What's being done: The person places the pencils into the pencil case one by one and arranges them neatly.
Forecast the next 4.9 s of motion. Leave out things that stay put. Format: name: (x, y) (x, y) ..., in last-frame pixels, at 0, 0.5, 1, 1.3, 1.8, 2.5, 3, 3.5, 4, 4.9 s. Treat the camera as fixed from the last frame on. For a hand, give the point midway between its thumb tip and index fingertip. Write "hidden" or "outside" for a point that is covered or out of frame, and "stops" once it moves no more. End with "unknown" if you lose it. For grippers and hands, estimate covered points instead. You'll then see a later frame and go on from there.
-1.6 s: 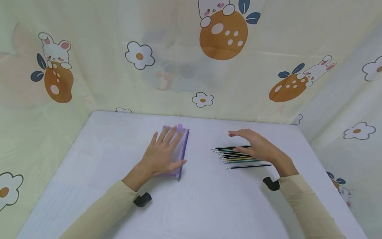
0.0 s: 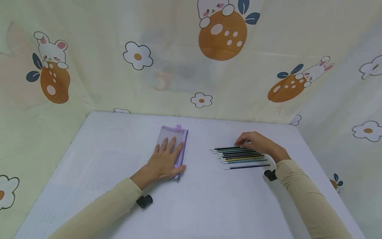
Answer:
black pencil with white tip: (230, 147) (230, 147) (230, 147) (230, 146) (230, 146) (232, 145) (223, 146) (206, 147) (196, 147) (181, 145)
right hand: (243, 145) (244, 145) (246, 146) (246, 146) (246, 146) (245, 144) (235, 143) (220, 143) (210, 141) (196, 139)

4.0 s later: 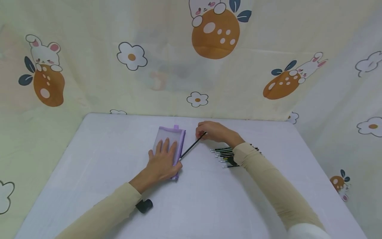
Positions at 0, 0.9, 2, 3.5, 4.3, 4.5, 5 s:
black pencil with white tip: (193, 146) (178, 144) (172, 142) (179, 148) (171, 141) stops
right hand: (206, 140) (193, 138) (190, 132) (196, 142) (193, 132) (198, 133) (221, 139)

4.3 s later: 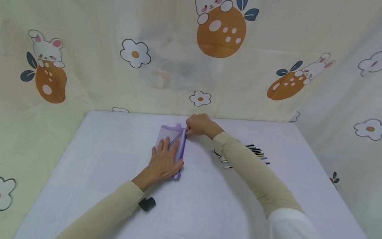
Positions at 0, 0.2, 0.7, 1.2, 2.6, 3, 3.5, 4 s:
black pencil with white tip: hidden hidden (233, 148) (233, 148) (232, 144) (228, 142) (217, 141) (200, 143)
right hand: (195, 132) (201, 133) (224, 139) (237, 142) (243, 143) (237, 139) (227, 138) (212, 138)

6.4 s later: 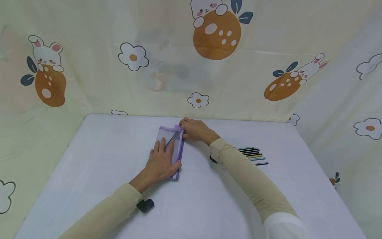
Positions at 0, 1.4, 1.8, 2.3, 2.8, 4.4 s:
right hand: (188, 131) (218, 144) (231, 145) (239, 147) (243, 146) (245, 145)

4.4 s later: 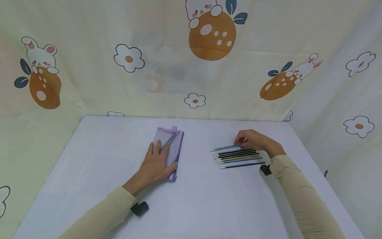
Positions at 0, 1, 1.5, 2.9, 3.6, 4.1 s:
teal pencil with white tip: (229, 147) (228, 144) (221, 143) (191, 150) (181, 149) (173, 145)
right hand: (242, 145) (241, 141) (233, 140) (204, 142) (192, 143) (186, 137)

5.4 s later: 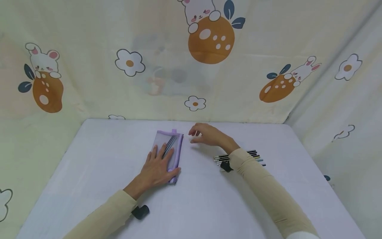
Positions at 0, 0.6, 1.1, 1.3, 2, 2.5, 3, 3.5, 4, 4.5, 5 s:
black pencil with white tip: (226, 156) (226, 156) (226, 156) (226, 156) (233, 151) (231, 148) (231, 149) (228, 146) (216, 146) (202, 148) (190, 151)
right hand: (197, 138) (220, 144) (236, 146) (241, 148) (245, 149) (246, 149) (245, 146) (238, 144) (228, 143) (214, 143) (203, 145)

